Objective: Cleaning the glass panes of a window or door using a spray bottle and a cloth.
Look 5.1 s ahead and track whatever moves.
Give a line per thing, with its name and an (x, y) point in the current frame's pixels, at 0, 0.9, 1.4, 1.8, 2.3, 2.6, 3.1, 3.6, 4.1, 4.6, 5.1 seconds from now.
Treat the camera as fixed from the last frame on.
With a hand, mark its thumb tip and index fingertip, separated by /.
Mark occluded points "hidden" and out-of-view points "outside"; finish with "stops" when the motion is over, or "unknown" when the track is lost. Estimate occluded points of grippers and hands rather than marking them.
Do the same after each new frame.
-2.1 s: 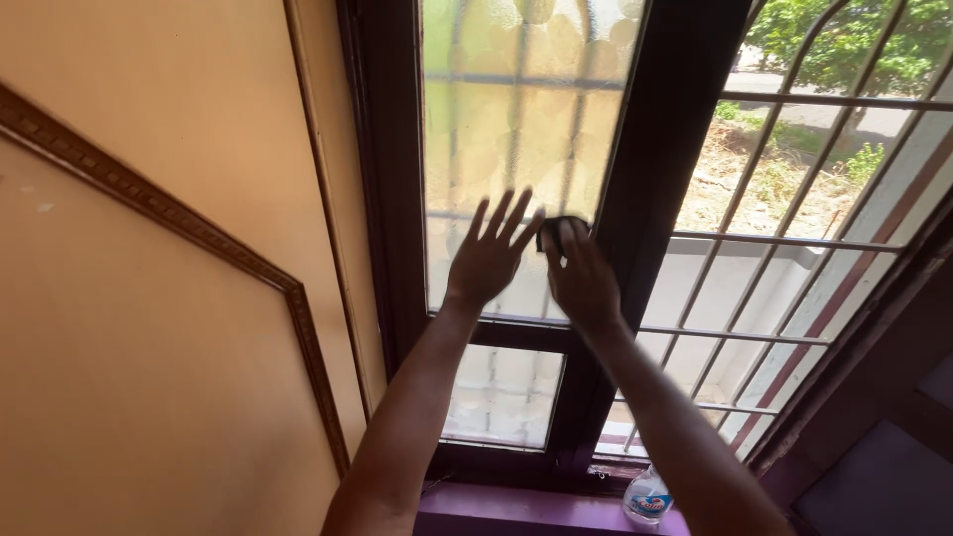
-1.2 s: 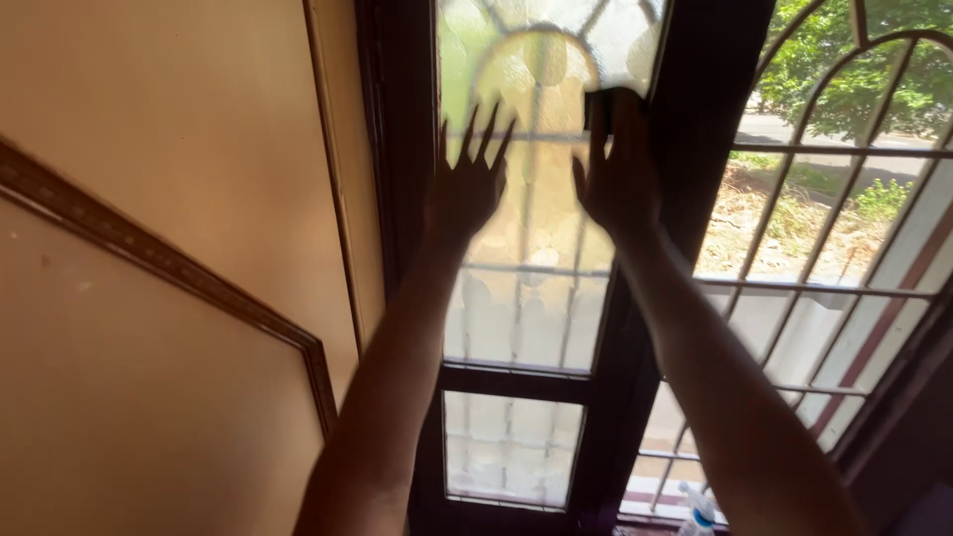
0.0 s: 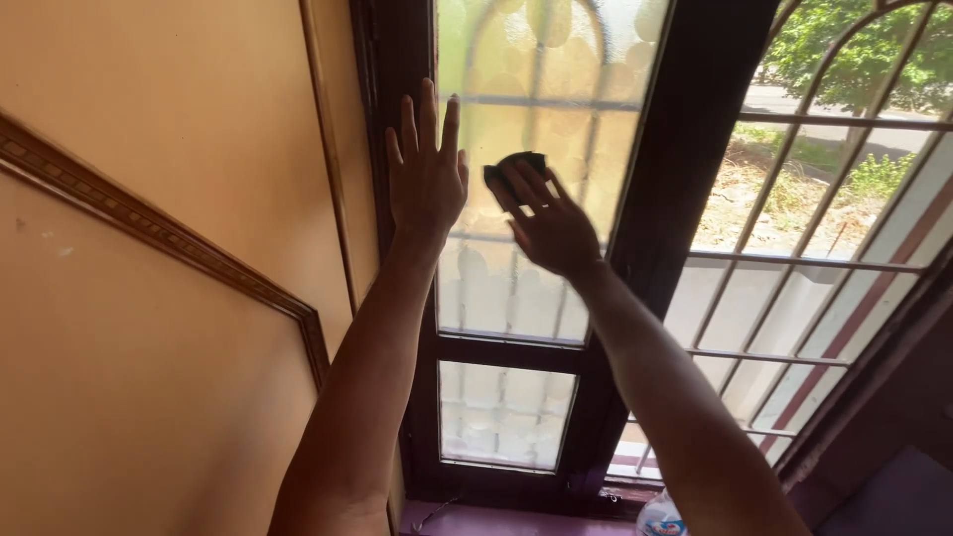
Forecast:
dark green cleaning cloth: (515, 177) (484, 275) (522, 343) (571, 263) (485, 236) (482, 329) (586, 203) (533, 192) (563, 167) (575, 167) (614, 194)
left hand: (461, 152)/(450, 94) (456, 288)/(453, 248) (487, 344)/(515, 323) (527, 297)/(548, 263) (455, 281)/(452, 238) (477, 318)/(481, 281) (495, 242)/(500, 203) (486, 221)/(488, 180) (519, 188)/(519, 137) (519, 196)/(513, 138) (567, 200)/(583, 146)
right hand: (507, 224)/(495, 178) (472, 323)/(465, 279) (513, 375)/(505, 339) (536, 299)/(552, 256) (460, 280)/(464, 234) (463, 370)/(459, 332) (546, 240)/(566, 193) (499, 254)/(510, 200) (558, 195)/(553, 158) (584, 184)/(565, 160) (617, 213)/(608, 191)

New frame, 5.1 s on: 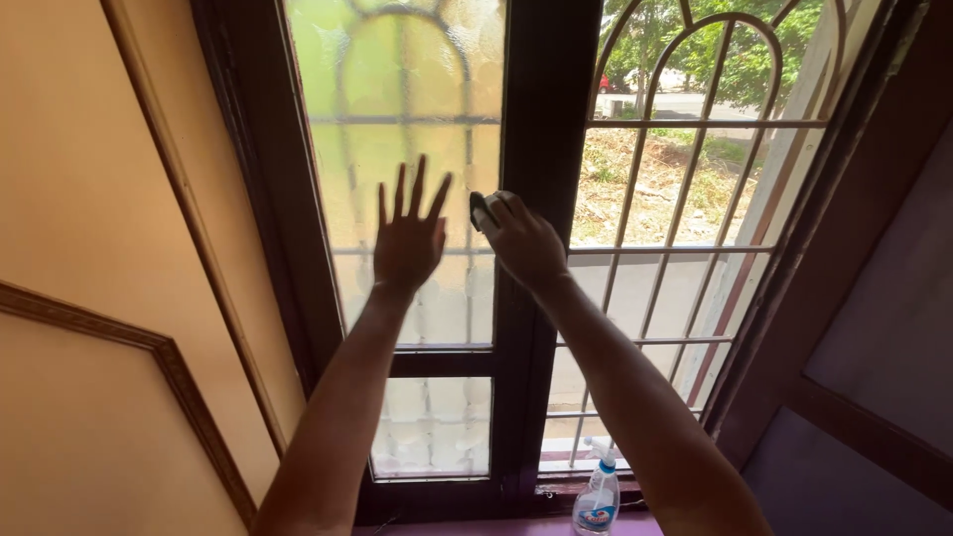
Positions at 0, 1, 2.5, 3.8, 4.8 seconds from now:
dark green cleaning cloth: (482, 211) (538, 260) (531, 277) (535, 266) (534, 290)
left hand: (445, 220)/(448, 171) (530, 230)/(524, 186) (526, 235)/(525, 192) (495, 286)/(498, 244) (522, 294)/(528, 257)
right hand: (488, 228)/(476, 209) (541, 266)/(537, 251) (540, 282)/(534, 264) (547, 274)/(541, 253) (537, 295)/(531, 278)

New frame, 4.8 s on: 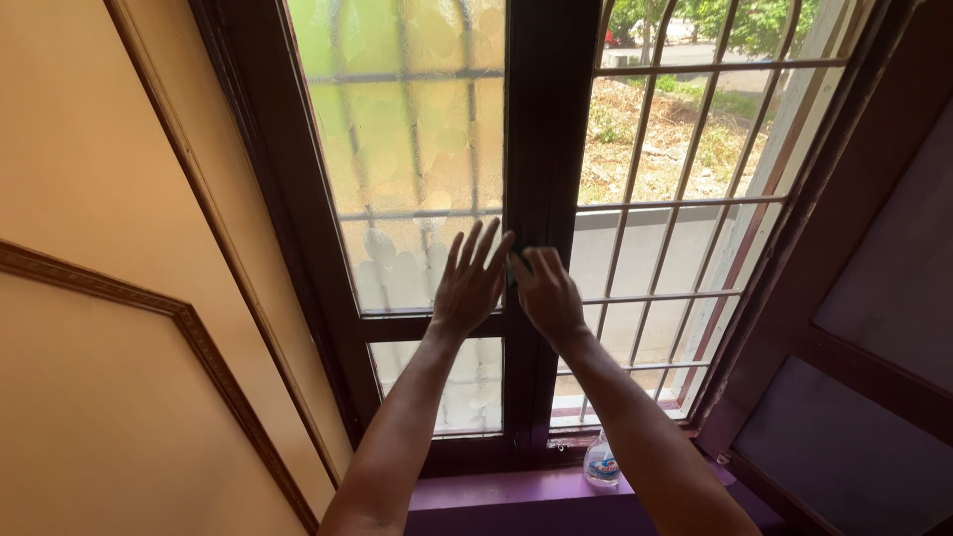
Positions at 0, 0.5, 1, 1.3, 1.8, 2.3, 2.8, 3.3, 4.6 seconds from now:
dark green cleaning cloth: (517, 265) (476, 271) (472, 156) (438, 298) (455, 110) (399, 250) (349, 244) (421, 319) (463, 109)
left hand: (505, 270)/(510, 231) (461, 265)/(458, 226) (407, 217)/(413, 173) (413, 274)/(412, 234) (340, 202)/(337, 154) (340, 270)/(332, 230) (309, 258)/(290, 217) (387, 319)/(385, 285) (333, 183)/(324, 140)
right hand: (519, 270)/(513, 253) (488, 272)/(482, 267) (491, 159)/(485, 143) (449, 302)/(444, 294) (476, 125)/(467, 113) (416, 251)/(405, 243) (359, 249)/(343, 238) (436, 329)/(419, 312) (468, 115)/(464, 109)

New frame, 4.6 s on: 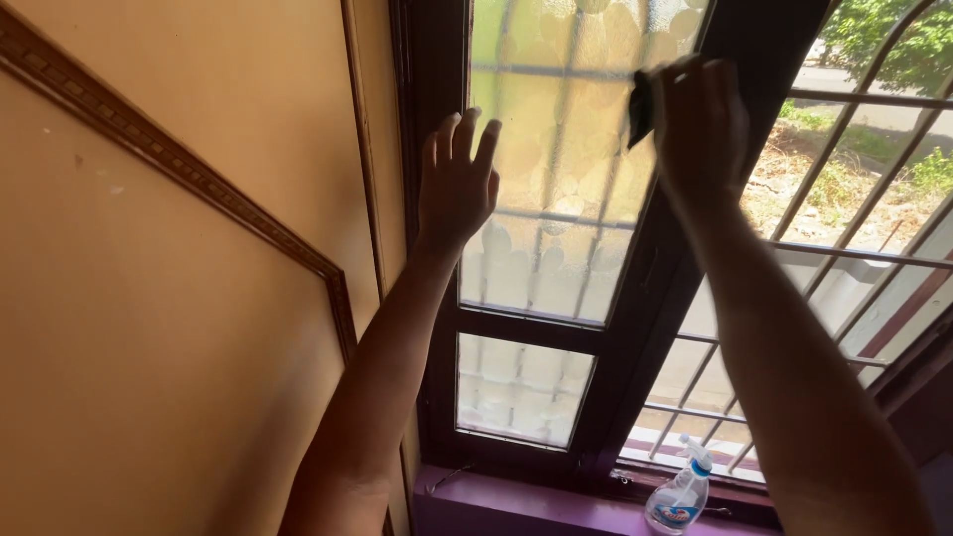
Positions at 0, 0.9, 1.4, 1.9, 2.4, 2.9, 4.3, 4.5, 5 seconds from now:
dark green cleaning cloth: (643, 107) (541, 87) (589, 130) (550, 300) (603, 228) (509, 313) (571, 369) (566, 373) (562, 376)
left hand: (484, 162)/(491, 117) (475, 126)/(471, 84) (499, 142)/(496, 105) (529, 228)/(538, 194) (532, 256)/(546, 222) (467, 317)/(474, 298) (560, 354)/(553, 351) (553, 356)/(544, 358) (541, 356)/(533, 351)
right hand: (648, 115)/(645, 107) (545, 145)/(531, 98) (619, 138)/(598, 101) (570, 309)/(548, 295) (609, 251)/(595, 219) (516, 338)/(505, 317) (579, 359)/(573, 344) (576, 359)/(562, 354) (587, 355)/(583, 352)

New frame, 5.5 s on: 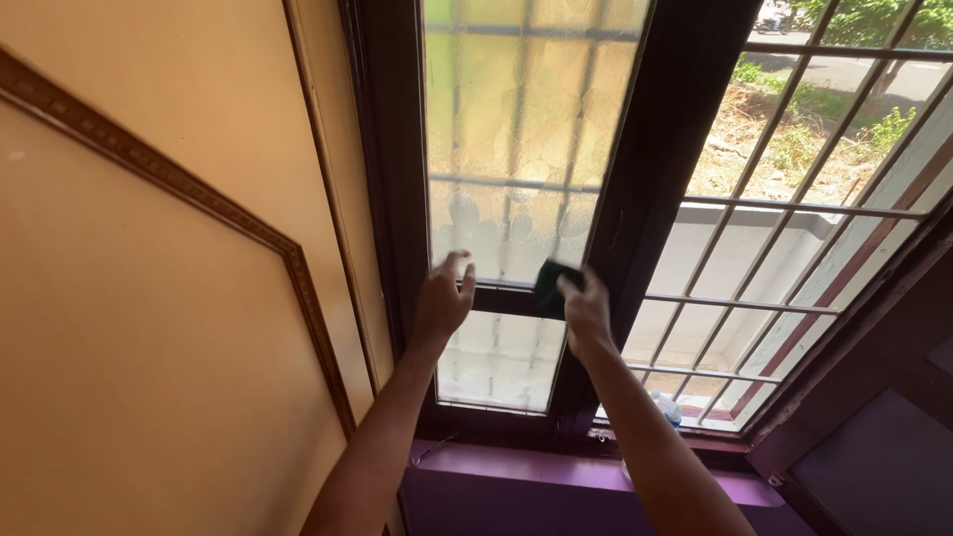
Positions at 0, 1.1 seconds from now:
dark green cleaning cloth: (557, 284) (543, 204)
left hand: (473, 265)/(471, 258) (476, 302)/(466, 219)
right hand: (561, 278)/(581, 265) (542, 214)/(537, 193)

